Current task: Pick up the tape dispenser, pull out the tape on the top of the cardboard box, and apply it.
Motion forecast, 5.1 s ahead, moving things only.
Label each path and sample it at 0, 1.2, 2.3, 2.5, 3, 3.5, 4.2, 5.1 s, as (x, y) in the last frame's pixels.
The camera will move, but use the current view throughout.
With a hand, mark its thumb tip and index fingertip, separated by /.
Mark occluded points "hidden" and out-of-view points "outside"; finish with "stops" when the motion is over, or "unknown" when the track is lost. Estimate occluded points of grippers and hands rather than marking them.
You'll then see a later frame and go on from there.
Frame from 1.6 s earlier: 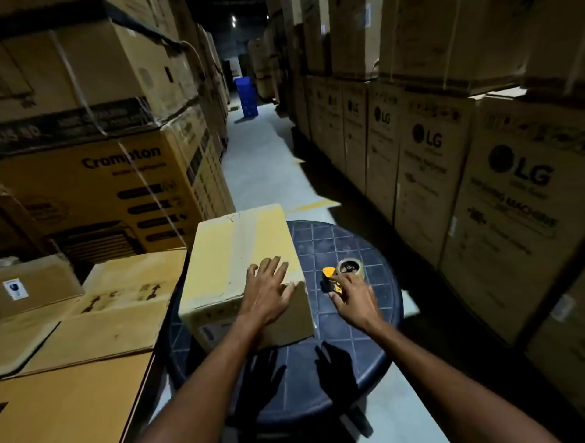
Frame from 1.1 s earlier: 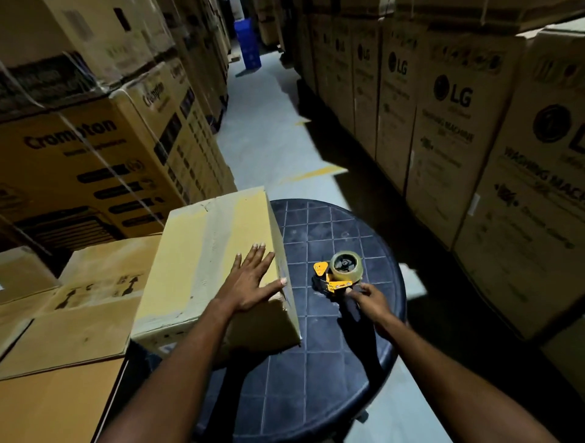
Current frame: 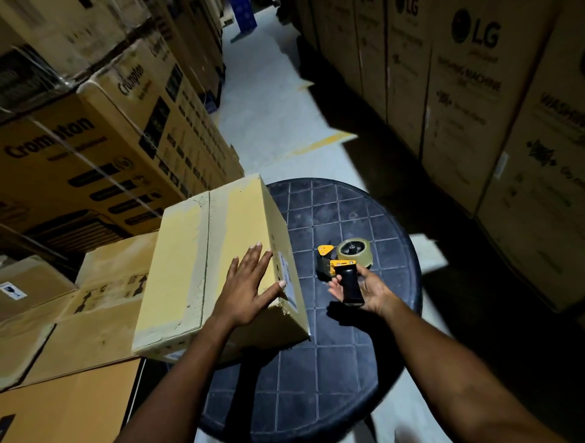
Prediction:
orange and black tape dispenser: (345, 263) (226, 235) (272, 199) (261, 194) (231, 196) (196, 214) (192, 184) (155, 216)
small yellowish cardboard box: (218, 269) (225, 282) (267, 270) (269, 266) (272, 270) (249, 289) stops
left hand: (280, 280)/(269, 248) (172, 288)/(147, 265) (234, 238)/(229, 226) (204, 232)/(193, 222) (191, 245)/(183, 250) (170, 282)/(153, 271) (171, 251)/(194, 257) (159, 244)/(164, 244)
right hand: (353, 265)/(336, 278) (233, 235)/(239, 267) (287, 193)/(283, 223) (277, 188)/(274, 219) (247, 191)/(245, 218) (214, 205)/(219, 233) (206, 176)/(219, 202) (171, 203)/(202, 228)

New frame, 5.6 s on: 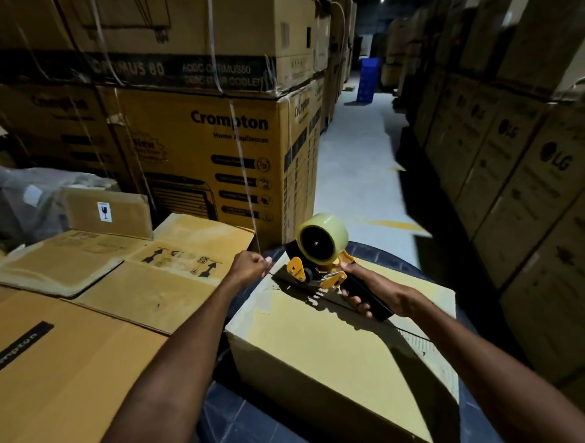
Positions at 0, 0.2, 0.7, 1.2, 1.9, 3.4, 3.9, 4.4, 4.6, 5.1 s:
orange and black tape dispenser: (324, 265) (319, 266) (316, 274) (309, 278) (363, 296) (424, 324) (481, 347) (496, 351) (467, 344) (455, 343)
left hand: (268, 260)/(262, 276) (267, 262)/(256, 276) (262, 279)/(262, 285) (287, 300)/(285, 273) (293, 304)/(282, 273) (341, 326)/(343, 300) (373, 338)/(351, 301) (477, 403)/(430, 354) (433, 386)/(401, 338) (395, 370)/(372, 310)
right hand: (341, 263)/(347, 295) (336, 265)/(342, 298) (332, 275)/(338, 303) (325, 283)/(337, 309) (380, 290)/(397, 323) (439, 315)/(447, 349) (498, 343)/(508, 376) (500, 345)/(515, 382) (468, 339)/(464, 374) (458, 341)/(443, 371)

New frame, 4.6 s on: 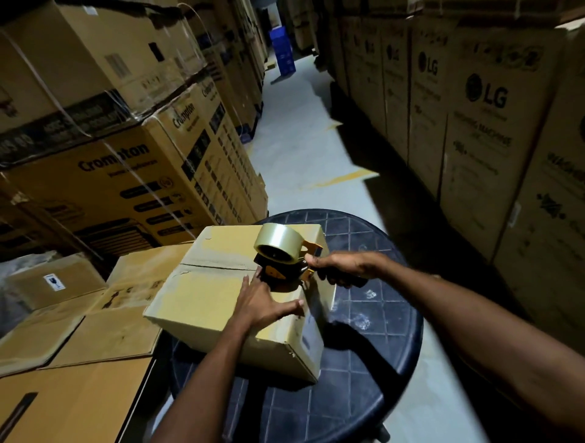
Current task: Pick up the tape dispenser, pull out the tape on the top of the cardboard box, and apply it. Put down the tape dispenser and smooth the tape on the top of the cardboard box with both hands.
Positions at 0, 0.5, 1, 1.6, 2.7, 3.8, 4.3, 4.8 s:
orange and black tape dispenser: (291, 260) (284, 263) (324, 274) (316, 281) (361, 292) (360, 297) stops
left hand: (302, 300)/(287, 276) (283, 301)/(261, 265) (281, 303)/(262, 265) (290, 304)/(263, 265) (254, 338)/(245, 282) (240, 349)/(232, 291) (237, 319)/(234, 295) (237, 316)/(235, 297)
right hand: (305, 255)/(322, 281) (300, 260)/(313, 286) (348, 276)/(369, 299) (335, 289)/(351, 313) (375, 290)/(361, 312) (374, 317)/(374, 325) (272, 298)/(277, 299) (261, 320)/(263, 320)

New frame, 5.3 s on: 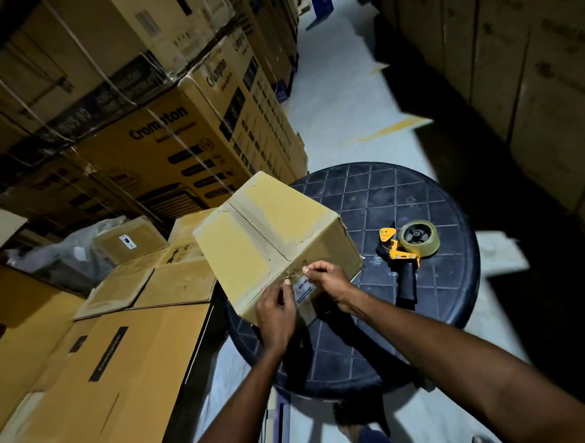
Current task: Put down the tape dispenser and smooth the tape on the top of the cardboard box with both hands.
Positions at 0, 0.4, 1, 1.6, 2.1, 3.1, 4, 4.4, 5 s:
left hand: (286, 282)/(290, 292) (295, 272)/(301, 278) (297, 277)/(299, 282) (293, 284)/(293, 287) (293, 275)/(280, 266) (282, 282)/(278, 246) (258, 262)/(260, 249) (261, 240)/(256, 227) (252, 226)/(245, 215)
right hand: (302, 272)/(306, 273) (305, 274)/(307, 274) (305, 272)/(308, 274) (300, 267)/(308, 273) (313, 257)/(321, 249) (296, 271)/(283, 248) (282, 236)/(279, 235) (264, 238)/(261, 230) (257, 224)/(249, 215)

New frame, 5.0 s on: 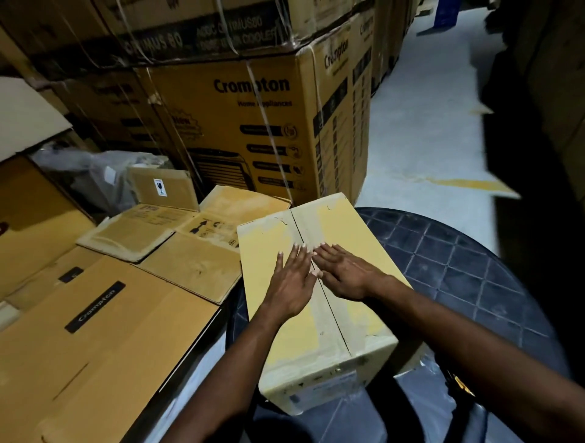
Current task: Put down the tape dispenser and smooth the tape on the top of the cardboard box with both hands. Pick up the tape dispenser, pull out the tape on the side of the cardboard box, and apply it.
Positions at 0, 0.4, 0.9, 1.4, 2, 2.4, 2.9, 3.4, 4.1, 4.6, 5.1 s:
left hand: (315, 269)/(309, 247) (301, 263)/(293, 252) (300, 251)/(297, 236) (296, 230)/(295, 215) (287, 218)/(283, 206) (287, 213)/(287, 206) (286, 212)/(286, 211) (293, 216)/(281, 200) (316, 293)/(304, 248) (366, 357)/(353, 285) (385, 352)/(367, 295)
right hand: (321, 270)/(313, 250) (333, 250)/(336, 236) (310, 245)/(307, 232) (303, 229)/(299, 214) (299, 220)/(299, 205) (291, 212)/(289, 201) (297, 207)/(302, 198) (304, 239)/(317, 212) (327, 306)/(334, 254) (390, 314)/(407, 276) (488, 391)/(514, 400)

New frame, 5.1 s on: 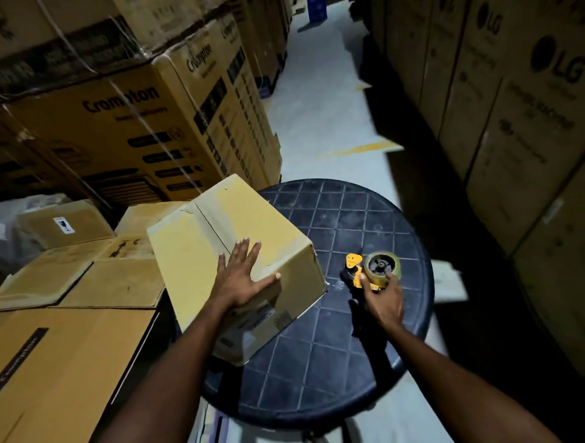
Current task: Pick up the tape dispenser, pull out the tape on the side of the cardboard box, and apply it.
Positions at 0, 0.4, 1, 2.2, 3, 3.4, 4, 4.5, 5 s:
orange and black tape dispenser: (370, 276) (370, 281) (372, 270) (344, 186) (321, 195) (311, 195) (299, 171) (272, 173) (248, 194)
small yellowish cardboard box: (238, 267) (238, 267) (238, 267) (247, 257) (263, 234) (255, 255) stops
left hand: (276, 273)/(258, 240) (277, 272)/(259, 240) (278, 272)/(260, 240) (310, 291)/(296, 237) (222, 259)/(255, 233) (239, 249)/(236, 213) (255, 250)/(261, 244) (238, 206)/(250, 222) (214, 221)/(218, 225)
right hand: (361, 277)/(384, 279) (382, 279)/(374, 302) (382, 271)/(364, 283) (343, 190)/(333, 218) (322, 196)/(315, 229) (316, 197)/(311, 226) (303, 176)/(304, 205) (275, 176)/(285, 208) (246, 193)/(261, 227)

